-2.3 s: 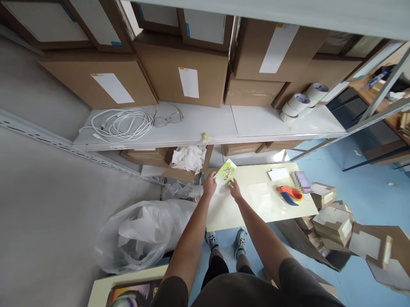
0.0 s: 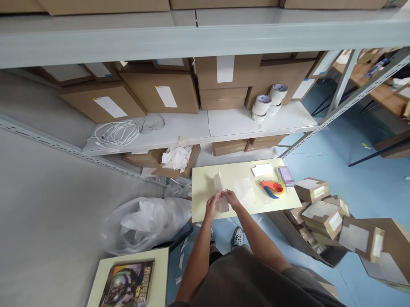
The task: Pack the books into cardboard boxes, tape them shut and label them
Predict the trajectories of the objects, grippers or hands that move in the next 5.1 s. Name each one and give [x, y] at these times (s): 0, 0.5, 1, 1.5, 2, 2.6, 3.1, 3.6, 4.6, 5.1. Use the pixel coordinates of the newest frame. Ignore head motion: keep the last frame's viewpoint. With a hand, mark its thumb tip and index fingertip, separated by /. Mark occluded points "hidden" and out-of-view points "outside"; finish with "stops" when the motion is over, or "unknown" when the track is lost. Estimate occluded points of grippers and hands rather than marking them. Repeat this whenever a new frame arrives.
thin green book: [220, 191] [228, 190] [228, 190] [224, 192] [235, 192] [213, 182] stops
translucent white wrapping sheet: [232, 193] [233, 196] [229, 195] [225, 196] [235, 197] [213, 186] stops
left hand: [217, 195]/[220, 194] [229, 207]/[228, 198] [220, 200]/[219, 199] [227, 197]/[223, 196] [231, 204]/[230, 199] [207, 193]/[205, 188] [196, 194]/[194, 189] [184, 229]/[179, 222] outside outside
right hand: [220, 191]/[221, 195] [242, 196]/[242, 195] [234, 197]/[234, 194] [233, 193]/[229, 197] [246, 196]/[245, 197] [225, 185]/[224, 183] [209, 184]/[211, 180] [194, 215]/[192, 205] outside outside

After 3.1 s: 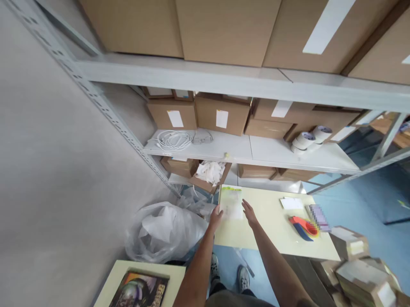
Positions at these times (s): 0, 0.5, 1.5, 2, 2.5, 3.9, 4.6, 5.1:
cardboard box with overlapping white labels: hidden outside outside outside outside outside [236, 252] [243, 222]
left hand: [225, 211]/[222, 205] [218, 247]/[210, 236] outside outside outside outside [213, 306]/[208, 299] [222, 247]/[220, 243]
right hand: [242, 203]/[241, 200] [229, 233]/[224, 221] outside outside outside outside [282, 269]/[275, 255] [274, 238]/[272, 231]

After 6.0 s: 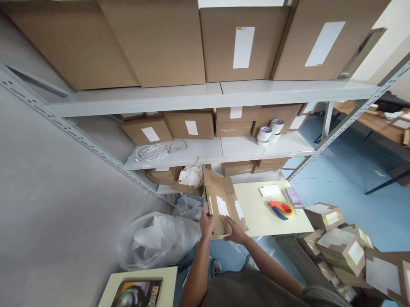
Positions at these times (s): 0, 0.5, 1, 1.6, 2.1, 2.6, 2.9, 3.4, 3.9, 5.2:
cardboard box with overlapping white labels: [224, 203] [240, 189] [252, 194] [245, 199] [241, 201] [245, 206] [247, 211] [239, 218] [237, 221] [239, 198]
left hand: [211, 215]/[210, 212] [222, 177]/[215, 175] [224, 165]/[220, 166] [214, 183]/[208, 180] [218, 194]/[216, 191] [225, 211]/[222, 208] [232, 224]/[228, 223] [235, 248]/[231, 230] [222, 239]/[224, 236] [225, 205]/[214, 189]
right hand: [225, 240]/[223, 218] [264, 209]/[258, 202] [277, 212]/[271, 201] [275, 206]/[274, 194] [266, 201]/[268, 191] [262, 199]/[262, 190] [259, 200]/[258, 193] [256, 210]/[257, 205] [255, 217]/[252, 216] [262, 209]/[264, 201]

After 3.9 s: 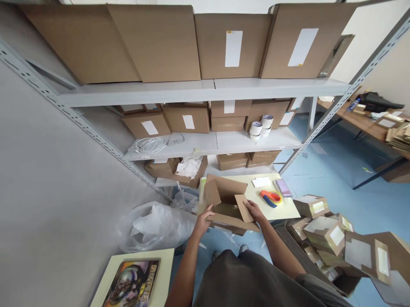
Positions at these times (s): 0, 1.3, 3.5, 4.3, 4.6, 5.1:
orange and blue tape dispenser: [271, 198] [271, 198] [277, 190] [269, 194] stops
cardboard box with overlapping white labels: [228, 205] [231, 185] [246, 205] [257, 206] [258, 205] [265, 203]
left hand: [214, 219]/[215, 216] [218, 191]/[208, 177] [234, 198]/[229, 197] [244, 190]/[238, 187] [243, 188]/[239, 188] [263, 198]/[255, 186]
right hand: [244, 202]/[242, 201] [250, 194]/[253, 188] [277, 194]/[278, 196] [271, 199]/[270, 196] stops

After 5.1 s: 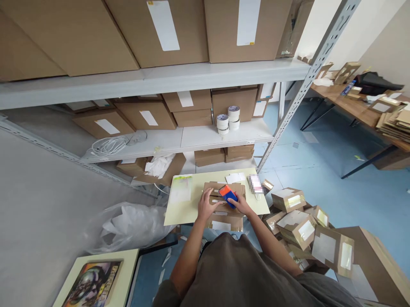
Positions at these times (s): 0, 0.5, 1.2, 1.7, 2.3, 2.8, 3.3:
orange and blue tape dispenser: [228, 196] [226, 196] [224, 197] [225, 196] [226, 194] [255, 194] [263, 200]
left hand: [221, 201]/[214, 188] [201, 184]/[202, 183] [199, 192]/[200, 194] [204, 196]/[200, 196] [207, 191]/[207, 192] stops
right hand: [229, 199]/[231, 198] [226, 199]/[228, 196] [226, 199]/[230, 198] [227, 200]/[230, 198] [226, 197]/[231, 196] [252, 197]/[259, 197] [258, 201]/[264, 201]

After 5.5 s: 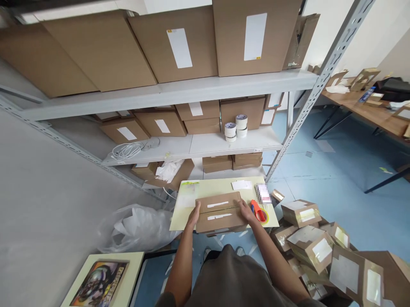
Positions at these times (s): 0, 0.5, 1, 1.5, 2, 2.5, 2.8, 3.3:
cardboard box with overlapping white labels: [220, 213] [218, 186] [218, 193] [218, 189] [221, 190] [221, 190] [220, 188] [217, 195]
left hand: [198, 200]/[202, 202] [194, 188]/[196, 189] [203, 200]/[199, 198] [207, 203]/[199, 196] [202, 199]/[198, 189] [219, 199]/[220, 197] [216, 203]/[213, 196] [215, 211]/[208, 198]
right hand: [238, 200]/[239, 198] [242, 191]/[240, 186] [235, 199]/[236, 193] [241, 205]/[242, 192] [242, 204]/[243, 191] [236, 197]/[234, 192] [236, 202]/[234, 194] [230, 200]/[227, 191]

